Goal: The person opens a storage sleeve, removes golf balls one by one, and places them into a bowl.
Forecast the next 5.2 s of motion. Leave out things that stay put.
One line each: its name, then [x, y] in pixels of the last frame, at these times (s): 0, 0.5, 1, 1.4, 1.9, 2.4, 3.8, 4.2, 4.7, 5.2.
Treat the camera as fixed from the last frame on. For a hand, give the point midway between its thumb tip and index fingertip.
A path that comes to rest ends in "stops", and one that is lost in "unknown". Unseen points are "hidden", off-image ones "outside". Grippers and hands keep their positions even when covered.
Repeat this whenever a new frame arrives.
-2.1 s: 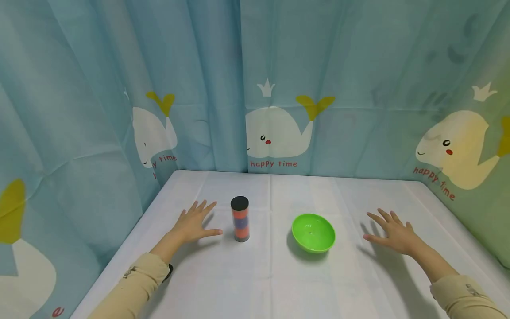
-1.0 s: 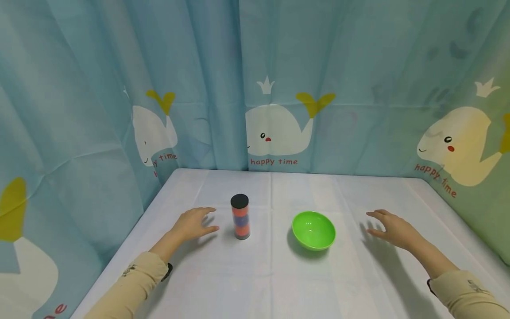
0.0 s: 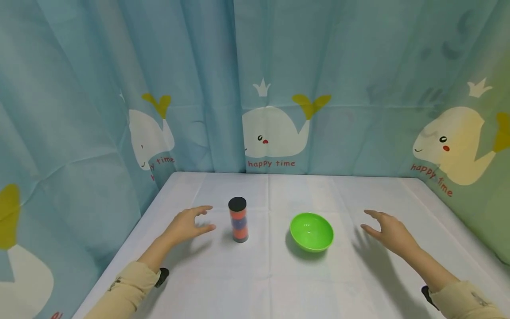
clear plastic storage tube: [239, 223] [239, 223] [239, 223] [239, 223] [239, 223] [239, 223] [245, 222] [250, 221] [252, 217] [257, 223]
black round tube cap: [237, 204] [237, 204] [237, 204] [237, 204] [237, 204] [237, 203] [254, 201] [262, 203] [267, 205] [276, 214]
orange golf ball: [238, 214] [238, 214] [238, 214] [238, 214] [238, 214] [237, 214] [250, 212] [256, 212] [259, 213] [266, 219]
blue golf ball: [239, 224] [239, 224] [239, 224] [239, 224] [239, 224] [239, 223] [245, 221] [249, 220] [249, 219] [253, 225]
left hand: [213, 218] [216, 220] [225, 219] [230, 215] [239, 216] [242, 219] [251, 218] [258, 219] [260, 219] [264, 224]
right hand: [364, 221] [356, 218] [346, 217] [335, 217] [322, 222] [308, 227] [287, 217] [287, 212] [282, 209] [273, 215]

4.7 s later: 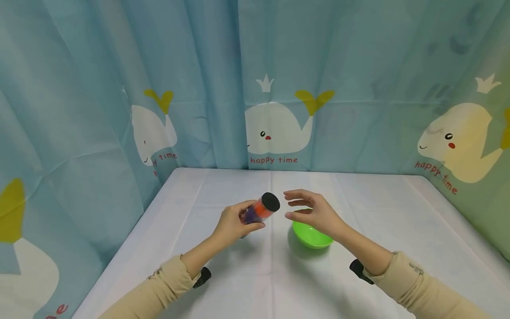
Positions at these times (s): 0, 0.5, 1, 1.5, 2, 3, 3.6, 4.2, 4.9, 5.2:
clear plastic storage tube: [255, 214] [260, 219] [260, 223] [259, 226] [258, 227] [259, 226] [260, 220] [259, 219] [255, 217] [254, 217]
black round tube cap: [270, 202] [279, 210] [280, 215] [280, 219] [278, 220] [280, 218] [282, 209] [285, 208] [286, 221] [286, 232]
orange golf ball: [262, 209] [269, 216] [269, 220] [269, 224] [268, 224] [269, 223] [270, 216] [269, 214] [263, 212] [263, 211]
blue golf ball: [252, 215] [256, 221] [256, 225] [257, 227] [256, 228] [256, 227] [257, 222] [257, 221] [251, 219] [251, 218]
left hand: [263, 215] [266, 221] [268, 225] [268, 229] [266, 230] [267, 230] [269, 223] [266, 221] [259, 219] [259, 218]
right hand: [285, 206] [276, 212] [276, 217] [276, 222] [275, 222] [277, 220] [278, 211] [281, 211] [284, 227] [286, 238]

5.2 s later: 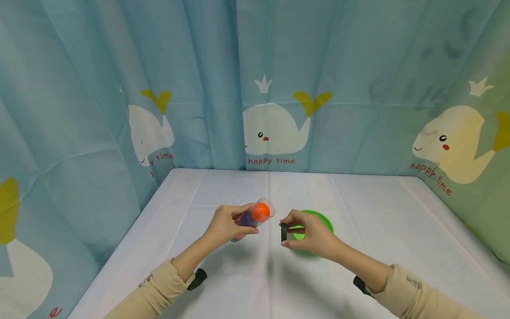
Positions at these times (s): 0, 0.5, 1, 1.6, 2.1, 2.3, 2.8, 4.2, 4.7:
black round tube cap: [284, 232] [281, 251] [274, 261] [270, 266] [270, 269] [270, 269] [275, 271] stops
right hand: [283, 238] [277, 254] [271, 263] [268, 269] [268, 271] [268, 271] [274, 275] [278, 271] [274, 247]

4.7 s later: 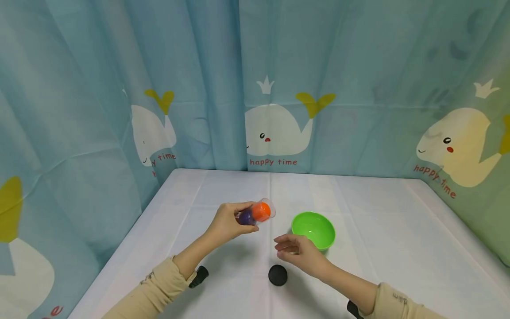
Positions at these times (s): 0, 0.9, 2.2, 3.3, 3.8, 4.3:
clear plastic storage tube: [251, 214] [255, 214] [251, 202] [250, 204] [252, 213] [250, 214]
orange golf ball: [261, 212] [268, 212] [269, 210] [279, 212] [281, 215] [281, 215]
blue golf ball: [247, 216] [252, 215] [255, 206] [259, 206] [255, 213] [247, 214]
left hand: [257, 217] [262, 215] [261, 206] [259, 207] [260, 214] [258, 215]
right hand: [275, 249] [285, 214] stops

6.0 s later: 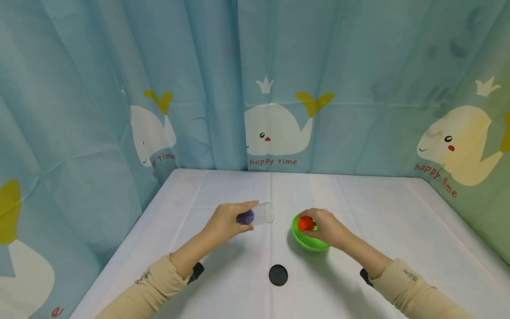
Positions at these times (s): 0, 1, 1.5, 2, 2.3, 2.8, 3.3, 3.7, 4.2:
orange golf ball: [305, 224] [306, 233] [307, 234] [307, 237] [307, 237] [307, 237] [307, 237] [307, 237] hidden
right hand: [302, 228] [305, 236] [304, 238] [305, 228] [305, 225] [306, 218] [303, 213] [294, 218] [287, 218]

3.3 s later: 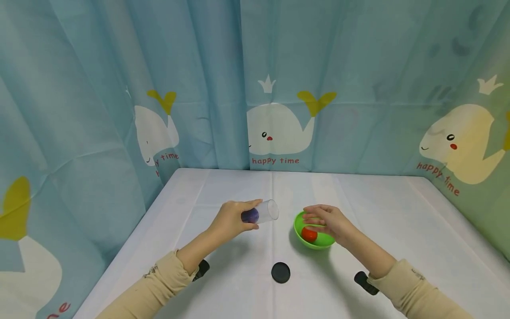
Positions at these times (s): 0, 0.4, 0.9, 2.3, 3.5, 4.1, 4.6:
clear plastic storage tube: [254, 214] [255, 216] [257, 215] [252, 203] [250, 201] [251, 210] [249, 211]
blue golf ball: [250, 215] [251, 217] [254, 216] hidden [278, 212] [281, 213] [283, 216]
orange golf ball: hidden hidden hidden [232, 192] [262, 206] [256, 211] hidden
left hand: [260, 215] [261, 217] [265, 217] [261, 206] [259, 203] [261, 210] [258, 211]
right hand: [305, 211] [296, 216] [289, 216] [281, 210] [281, 208] [283, 210] [285, 213]

